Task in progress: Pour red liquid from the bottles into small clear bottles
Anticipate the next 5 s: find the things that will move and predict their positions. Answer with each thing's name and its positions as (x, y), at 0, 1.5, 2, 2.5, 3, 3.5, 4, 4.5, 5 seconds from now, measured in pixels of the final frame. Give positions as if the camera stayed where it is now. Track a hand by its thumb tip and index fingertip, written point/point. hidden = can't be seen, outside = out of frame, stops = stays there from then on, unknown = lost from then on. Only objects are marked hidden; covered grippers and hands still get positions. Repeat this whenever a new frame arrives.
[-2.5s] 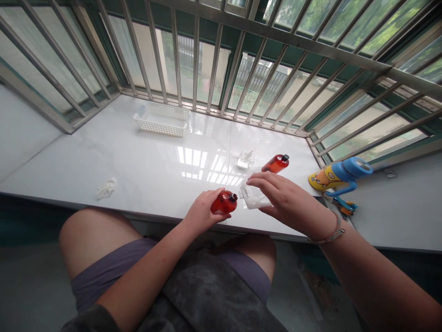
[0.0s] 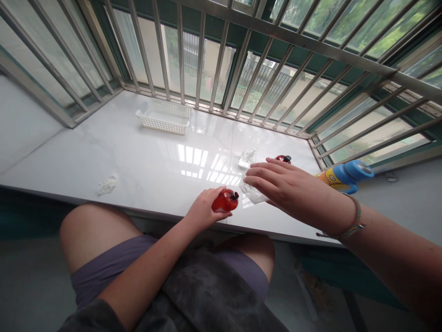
open red bottle with white label: (225, 201) (225, 201) (226, 201) (224, 201) (214, 179) (205, 152) stops
small clear square bottle: (253, 193) (252, 192) (250, 192) (249, 189) (259, 195) (266, 192) (276, 195) stops
crumpled white tissue: (108, 185) (108, 185) (108, 185) (108, 185) (108, 185) (108, 185) (108, 185) (114, 180) (188, 181)
left hand: (231, 215)/(228, 188) (230, 215)/(227, 188) (231, 215)/(228, 188) (230, 215)/(227, 188) (222, 189)/(215, 169) (215, 158)/(205, 144) (175, 174)/(171, 164) (111, 183)/(110, 183) (184, 188)/(186, 187)
right hand: (262, 190)/(244, 186) (258, 189)/(241, 184) (257, 190)/(239, 186) (253, 196)/(240, 178) (255, 204)/(265, 189) (270, 195)/(280, 185) (290, 213)/(293, 202) (271, 210)/(273, 206) (266, 208)/(267, 206)

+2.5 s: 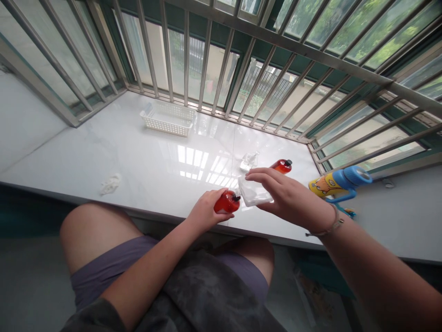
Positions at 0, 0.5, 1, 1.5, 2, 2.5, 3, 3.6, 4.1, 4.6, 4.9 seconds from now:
open red bottle with white label: (227, 203) (217, 181) (208, 155) stops
small clear square bottle: (253, 192) (261, 198) (267, 195) (278, 197) stops
crumpled white tissue: (110, 184) (110, 184) (110, 184) (110, 184) (119, 180) (192, 183) (223, 192) (216, 188) (208, 183) (210, 191) (210, 191)
left hand: (233, 217)/(230, 190) (225, 191)/(219, 171) (218, 161)/(209, 147) (179, 175)/(175, 165) (114, 183)/(113, 183) (187, 189)/(189, 188) (216, 190)/(210, 191) (208, 186)/(201, 191) (194, 191)/(199, 193) (196, 196)/(205, 194) (200, 192)/(203, 196)
right hand: (258, 199)/(246, 181) (257, 207)/(267, 192) (271, 198)/(281, 189) (292, 216)/(295, 205) (273, 213)/(275, 210) (268, 211)/(269, 209) (266, 211)/(266, 211) stops

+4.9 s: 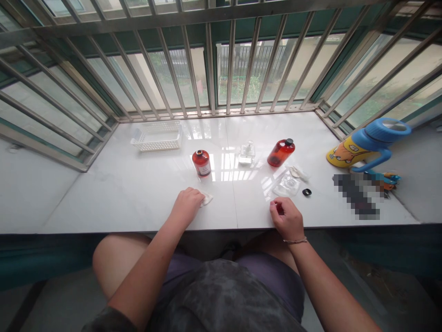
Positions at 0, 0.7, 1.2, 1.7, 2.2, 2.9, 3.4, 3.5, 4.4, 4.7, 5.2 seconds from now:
crumpled white tissue: (207, 199) (223, 186) (241, 186) (262, 183) (270, 185) (278, 181) (267, 198) (263, 202) (264, 222) (253, 229) (230, 225)
left hand: (201, 201)/(205, 204) (219, 186)/(221, 189) (235, 185)/(235, 191) (256, 184)/(255, 188) (265, 185)/(266, 185) (269, 181)/(273, 185) (258, 192)/(265, 199) (255, 195)/(262, 202) (262, 220)/(264, 225) (249, 223)/(252, 231) (233, 220)/(231, 225)
right hand: (273, 204)/(272, 205) (275, 203)/(275, 205) (281, 202)/(280, 204) (282, 201)/(280, 204) (288, 198)/(289, 195) (288, 198)/(294, 191) (287, 197)/(292, 194) (287, 197)/(291, 194) (286, 197)/(287, 197) stops

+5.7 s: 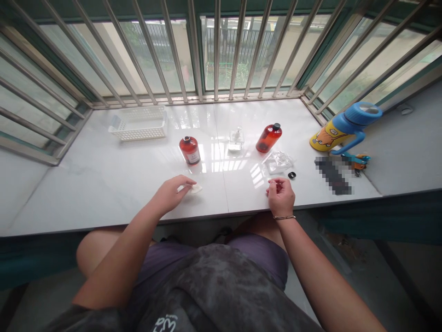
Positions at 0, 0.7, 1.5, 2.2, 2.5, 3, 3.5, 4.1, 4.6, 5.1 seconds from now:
crumpled white tissue: (195, 189) (204, 185) (238, 175) (242, 192) (235, 202) (194, 201) (203, 187) (235, 180) (246, 203) (203, 204)
left hand: (190, 186)/(195, 184) (203, 186)/(205, 186) (235, 176)/(235, 180) (237, 187)/(241, 195) (232, 197)/(236, 205) (191, 196)/(196, 203) (199, 190)/(201, 190) (232, 181)/(230, 184) (243, 205)/(242, 206) (203, 204)/(204, 205)

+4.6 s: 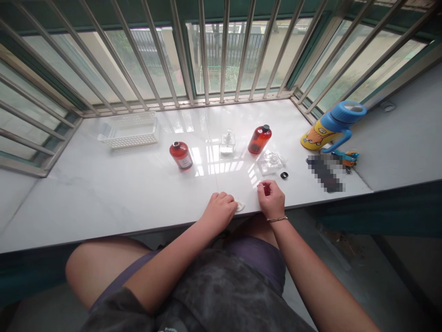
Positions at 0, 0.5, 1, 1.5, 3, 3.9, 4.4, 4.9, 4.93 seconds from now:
small clear square bottle: (269, 165) (269, 165) (269, 165) (269, 165) (218, 197) (199, 206) (201, 207) (206, 204) (207, 203)
crumpled white tissue: (239, 207) (194, 211) (173, 216) (121, 209) (93, 219) stops
white pump cap with tube: (277, 159) (277, 159) (277, 159) (277, 159) (277, 159) (277, 159) (276, 161) (268, 165) (264, 169)
left hand: (236, 208)/(236, 210) (195, 211)/(196, 211) (170, 211)/(177, 211) (120, 210)/(123, 203) (193, 230)/(183, 204) (199, 216)/(189, 199) (204, 218)/(190, 196) (209, 211)/(200, 193) (209, 210)/(201, 192)
right hand: (260, 185)/(260, 186) (259, 186)/(261, 186) (258, 187)/(260, 186) (258, 186)/(259, 186) (214, 205)/(223, 181) (277, 163)/(284, 157) (277, 161)/(283, 161) (268, 166)/(274, 162) (264, 170)/(269, 165)

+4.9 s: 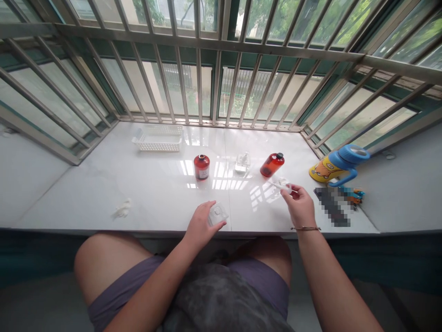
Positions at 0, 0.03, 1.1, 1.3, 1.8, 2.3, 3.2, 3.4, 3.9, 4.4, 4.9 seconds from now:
small clear square bottle: (218, 215) (219, 214) (224, 216) (223, 216) (225, 217) (224, 217) (223, 216) (223, 216) (227, 213) (274, 184) (269, 187)
white pump cap with tube: (282, 187) (279, 190) (222, 210) (222, 210) (224, 210) (224, 210) (222, 209) (223, 208) (228, 204) (276, 179) (272, 182)
left hand: (221, 222)/(216, 203) (222, 221)/(217, 203) (227, 221)/(223, 202) (226, 220)/(223, 202) (228, 221)/(223, 203) (227, 221)/(222, 202) (223, 219)/(222, 202) (224, 220)/(222, 202) (234, 220)/(225, 195) (213, 176)/(195, 154) (209, 173)/(199, 159)
right hand: (281, 189)/(286, 186) (277, 191)/(281, 188) (223, 221)/(230, 198) (229, 219)/(237, 204) (229, 224)/(237, 200) (229, 222)/(236, 202) (220, 212)/(232, 194) (219, 212)/(231, 198) (225, 207)/(237, 200) (270, 181)/(280, 173) (292, 205)/(292, 199)

